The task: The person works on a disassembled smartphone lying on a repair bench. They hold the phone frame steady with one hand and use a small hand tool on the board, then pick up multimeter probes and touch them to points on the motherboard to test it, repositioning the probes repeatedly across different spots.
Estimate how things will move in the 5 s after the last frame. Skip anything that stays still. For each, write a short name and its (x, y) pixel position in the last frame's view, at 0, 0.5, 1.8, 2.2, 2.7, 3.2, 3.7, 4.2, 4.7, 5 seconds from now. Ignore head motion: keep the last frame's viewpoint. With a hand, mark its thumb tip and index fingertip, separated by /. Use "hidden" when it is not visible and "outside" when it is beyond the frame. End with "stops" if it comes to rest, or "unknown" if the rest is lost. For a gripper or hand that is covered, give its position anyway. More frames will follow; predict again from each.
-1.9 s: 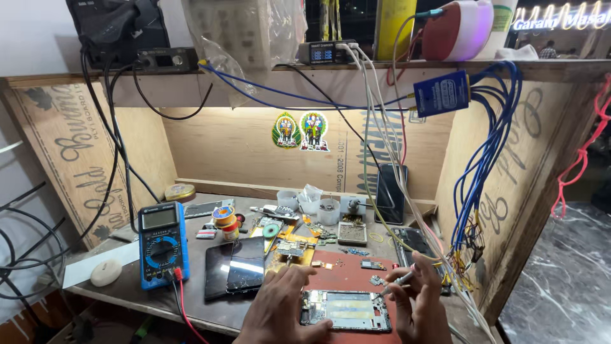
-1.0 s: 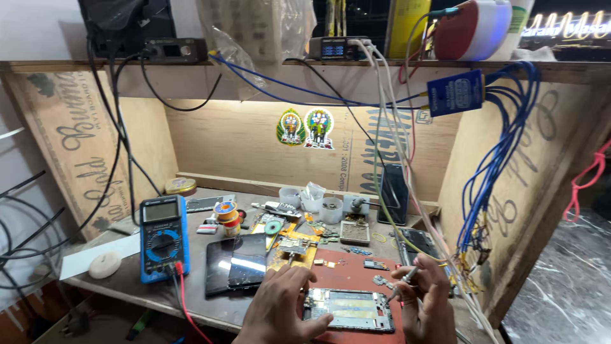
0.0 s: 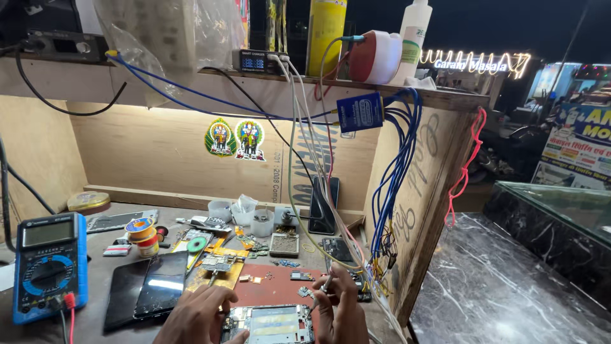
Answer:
silver precision screwdriver with pink cap: (326, 286) (330, 286) (320, 287) (314, 284) (313, 284) (315, 283) (315, 282) (314, 282) (319, 281) (323, 281)
left hand: (245, 331)/(234, 300) (243, 337)/(232, 302) (243, 338)/(231, 312) stops
right hand: (321, 292)/(338, 266) (325, 292)/(344, 266) (318, 291)/(331, 265) (309, 296)/(322, 262) (307, 300)/(321, 255) (311, 295)/(328, 251) (308, 296)/(325, 254) (308, 298)/(325, 255) (312, 295)/(334, 253) (317, 294)/(337, 254)

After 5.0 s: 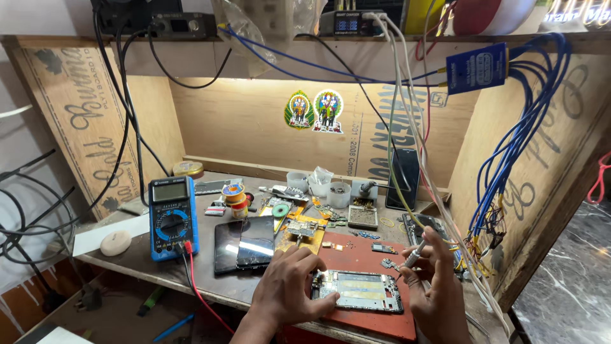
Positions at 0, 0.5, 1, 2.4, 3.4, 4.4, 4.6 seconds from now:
silver precision screwdriver with pink cap: (413, 258) (416, 258) (414, 257) (421, 257) (417, 255) (419, 259) (417, 271)
right hand: (406, 270)/(430, 231) (407, 269)/(430, 228) (405, 269)/(428, 227) (411, 264)/(443, 228) (406, 266)/(434, 228) (408, 269)/(433, 238) (423, 274)/(439, 255)

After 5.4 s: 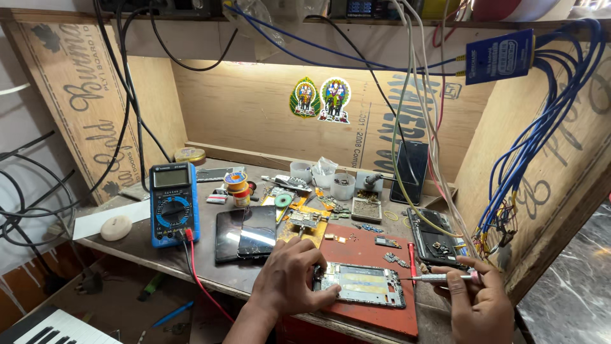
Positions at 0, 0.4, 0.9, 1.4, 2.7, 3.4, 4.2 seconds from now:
silver precision screwdriver with pink cap: (439, 278) (441, 278) (441, 276) (440, 277) (415, 273) (419, 320) (434, 300)
right hand: (454, 272)/(459, 261) (458, 272)/(464, 265) (460, 271)/(464, 262) (459, 270)/(463, 261) (421, 276)/(427, 256) (411, 322)/(403, 307) (446, 298)/(430, 288)

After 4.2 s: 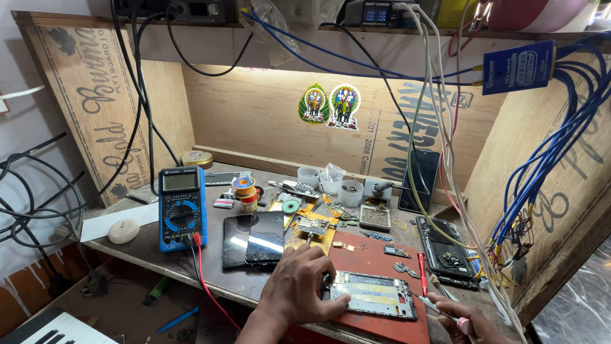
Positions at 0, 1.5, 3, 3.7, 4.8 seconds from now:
silver precision screwdriver with pink cap: (441, 312) (442, 278) stops
left hand: (345, 299)/(325, 282) (345, 299)/(325, 281) (351, 312)/(330, 268) (318, 265)/(319, 266) (314, 266)/(321, 267)
right hand: (454, 310)/(438, 299) (436, 280)/(438, 274) (430, 286)/(453, 256) (426, 287)/(449, 254) (431, 287)/(459, 253)

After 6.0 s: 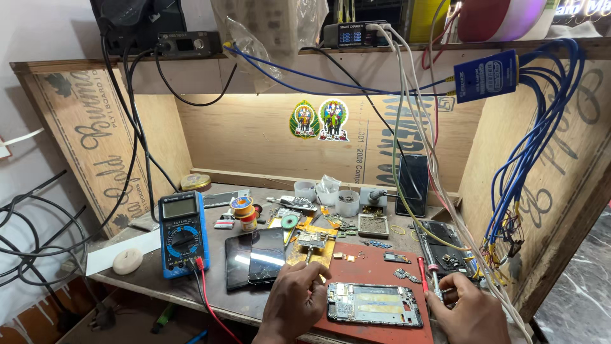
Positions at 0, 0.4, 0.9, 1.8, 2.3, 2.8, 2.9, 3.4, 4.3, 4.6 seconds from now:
silver precision screwdriver with pink cap: (435, 282) (431, 283) (432, 284) (433, 295) (433, 295) (433, 295) (433, 295) hidden hidden hidden
red multimeter probe: hidden hidden hidden hidden hidden hidden (460, 332) (395, 275) (386, 272) (396, 269)
black multimeter probe: hidden hidden hidden hidden hidden hidden hidden (366, 272) (311, 272) (321, 278)
left hand: (319, 284)/(325, 279) (321, 285)/(326, 280) (321, 286)/(325, 278) (334, 338)/(328, 327) (334, 341)/(326, 326) (340, 332)/(328, 313) (342, 333)/(329, 312) (371, 281)/(366, 261) (304, 266)/(316, 272) (326, 274)/(327, 278)
right hand: (426, 293)/(444, 288) (427, 296)/(442, 288) (432, 287)/(450, 271) (447, 299)/(460, 281) (467, 327)/(472, 307) (465, 314)/(465, 291) (469, 318)/(467, 295) (385, 277)/(375, 260) (402, 269)/(400, 266) (394, 269)/(393, 257)

